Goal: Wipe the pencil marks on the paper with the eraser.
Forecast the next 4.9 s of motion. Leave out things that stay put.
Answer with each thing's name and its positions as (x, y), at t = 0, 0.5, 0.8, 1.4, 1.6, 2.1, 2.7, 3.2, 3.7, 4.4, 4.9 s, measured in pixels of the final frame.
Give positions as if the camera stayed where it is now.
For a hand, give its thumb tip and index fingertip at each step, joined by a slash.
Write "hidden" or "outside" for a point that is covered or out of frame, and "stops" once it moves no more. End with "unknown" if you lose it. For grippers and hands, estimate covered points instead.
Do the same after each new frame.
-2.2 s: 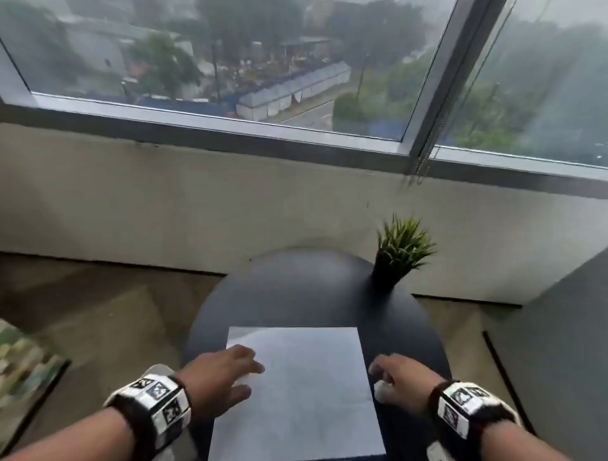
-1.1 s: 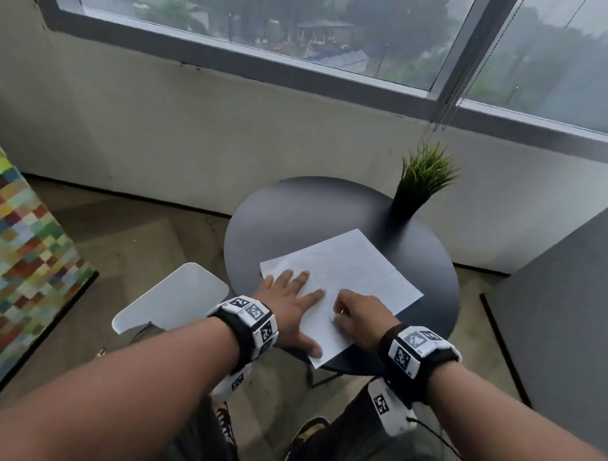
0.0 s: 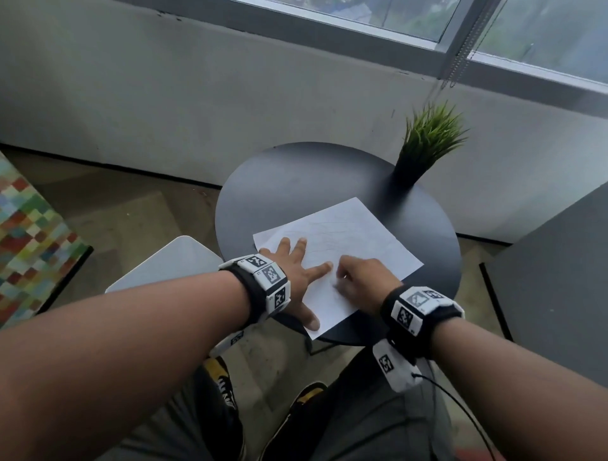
small white eraser: (337, 282) (335, 289) (334, 293) (331, 312) (332, 310) (354, 284) hidden hidden hidden hidden hidden
left hand: (319, 326)/(331, 259) (319, 328)/(335, 261) (320, 326)/(336, 259) (320, 329)/(343, 260) (320, 329)/(342, 261) (322, 333)/(342, 263) (319, 331)/(347, 265) (321, 333)/(352, 267) (327, 333)/(353, 265) (318, 324)/(336, 265) (317, 323)/(332, 254)
right hand: (335, 280)/(338, 277) (324, 301)/(325, 296) (335, 294)/(339, 287) (369, 274)/(371, 276) (333, 298)/(327, 287) (351, 280)/(356, 275) (362, 277)/(366, 275) (342, 304)/(344, 301) (375, 279)/(379, 276) (347, 286)/(348, 282) (326, 289)/(325, 285)

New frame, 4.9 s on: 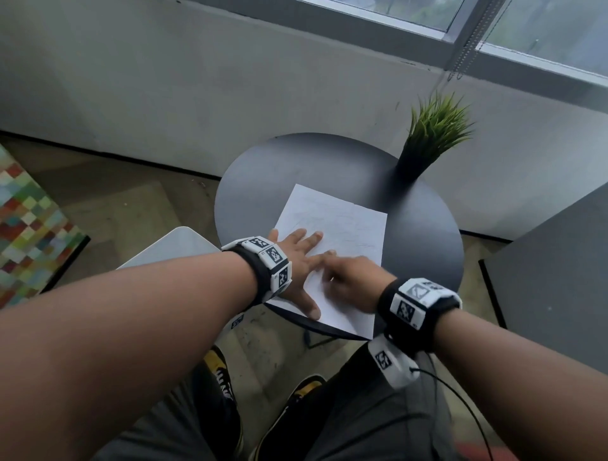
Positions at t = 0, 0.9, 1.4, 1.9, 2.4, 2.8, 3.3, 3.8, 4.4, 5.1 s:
small white eraser: hidden hidden (334, 268) (342, 282) (348, 276) (344, 274) (339, 271) (330, 285) hidden hidden
left hand: (317, 316)/(334, 248) (318, 317)/(332, 247) (317, 318)/(335, 249) (317, 317)/(338, 250) (317, 319)/(349, 258) (320, 322)/(355, 259) (325, 315)/(335, 253) (312, 315)/(329, 251) stops
right hand: (327, 282)/(326, 279) (318, 293)/(314, 289) (335, 269)/(335, 266) (342, 288)/(341, 285) (349, 279)/(351, 275) (345, 300)/(349, 297) (341, 273)/(344, 267) (332, 287)/(334, 284) (327, 295)/(329, 293) (320, 280)/(320, 277)

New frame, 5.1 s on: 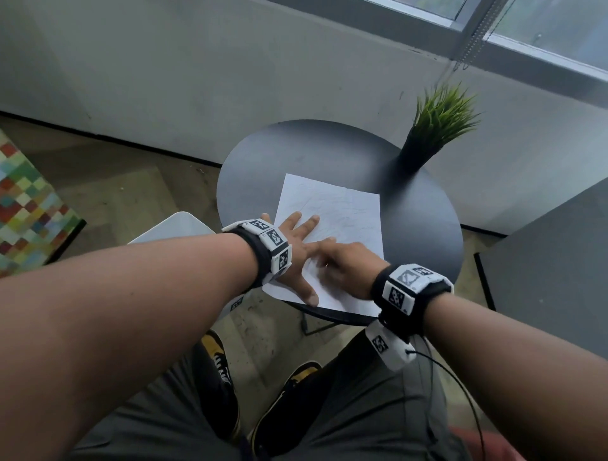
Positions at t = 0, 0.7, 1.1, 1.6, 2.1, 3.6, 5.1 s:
white paper sheet with pencil marks: (328, 240) (335, 235) (336, 235) (336, 237) (337, 243) (338, 246) (343, 252)
small white eraser: hidden hidden hidden (335, 255) hidden (328, 262) (313, 265)
left hand: (318, 305)/(334, 236) (313, 292)/(324, 238) (312, 290)/(332, 239) (306, 292)/(332, 239) (302, 298)/(324, 234) (301, 291)/(314, 228) (297, 297)/(319, 234)
right hand: (322, 266)/(322, 263) (334, 252)/(339, 247) (323, 268)/(322, 263) (339, 252)/(339, 249) (303, 287)/(304, 281) (329, 260)/(333, 259) (310, 270)/(310, 266)

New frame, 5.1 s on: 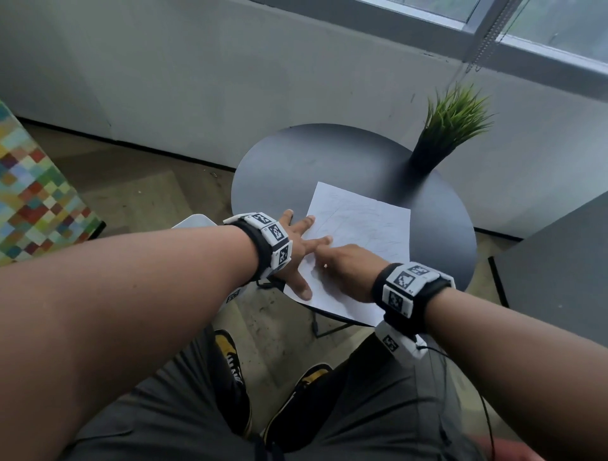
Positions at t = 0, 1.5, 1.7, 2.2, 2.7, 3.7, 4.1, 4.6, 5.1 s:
small white eraser: (325, 266) hidden (324, 249) (314, 262) (318, 249) (335, 259) (345, 264) (348, 261) (350, 257)
left hand: (309, 297)/(330, 235) (306, 295)/(325, 234) (304, 294)/(324, 233) (303, 295)/(322, 231) (304, 295)/(322, 231) (304, 296)/(333, 240) (319, 303)/(336, 241) stops
right hand: (323, 271)/(322, 266) (313, 270)/(316, 265) (323, 247)/(325, 244) (310, 266)/(307, 259) (320, 249)/(323, 248) (337, 260)/(339, 256) (344, 262)/(348, 256) (327, 292)/(328, 288) (349, 255)/(356, 252)

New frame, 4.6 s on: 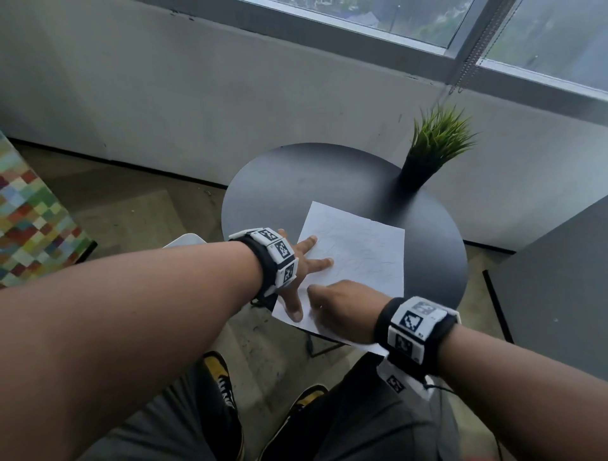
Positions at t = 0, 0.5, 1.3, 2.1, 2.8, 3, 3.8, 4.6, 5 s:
white paper sheet with pencil marks: (348, 275) (346, 277) (338, 280) (337, 281) stops
small white eraser: (338, 279) (341, 275) (337, 270) hidden hidden (340, 273) hidden (348, 286) (354, 290)
left hand: (300, 321)/(333, 259) (294, 321)/(331, 260) (307, 323)/(332, 258) (305, 322)/(332, 257) (307, 324)/(340, 261) (308, 324)/(340, 261) (307, 323)/(338, 260) (326, 329)/(332, 265) (316, 330)/(341, 263)
right hand: (318, 312)/(319, 307) (339, 273)/(346, 270) (339, 266)/(342, 263) (310, 297)/(311, 292) (323, 293)/(323, 290) (342, 269)/(346, 267) (313, 318)/(319, 315) (348, 283)/(353, 279) (354, 285)/(358, 284)

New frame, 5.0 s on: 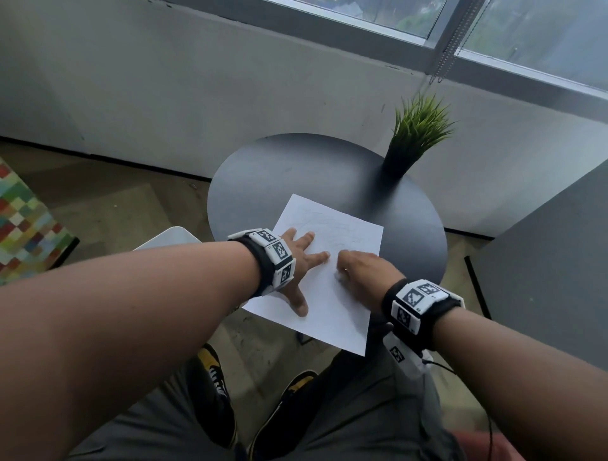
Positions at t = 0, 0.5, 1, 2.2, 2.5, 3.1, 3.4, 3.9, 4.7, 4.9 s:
small white eraser: (339, 274) (344, 274) (348, 274) hidden hidden (337, 292) (351, 284) (352, 284) (355, 284) hidden
left hand: (303, 313)/(326, 249) (301, 315)/(328, 252) (296, 311)/(327, 252) (305, 315)/(330, 250) (306, 314)/(330, 249) (311, 316)/(335, 255) stops
right hand: (339, 269)/(343, 268) (310, 302)/(317, 301) (347, 271)/(351, 269) (331, 296)/(336, 294) (323, 300)/(328, 298) (339, 291)/(345, 289) (349, 282)/(357, 280) (327, 309)/(332, 309) (354, 280)/(362, 280) (335, 309)/(340, 307)

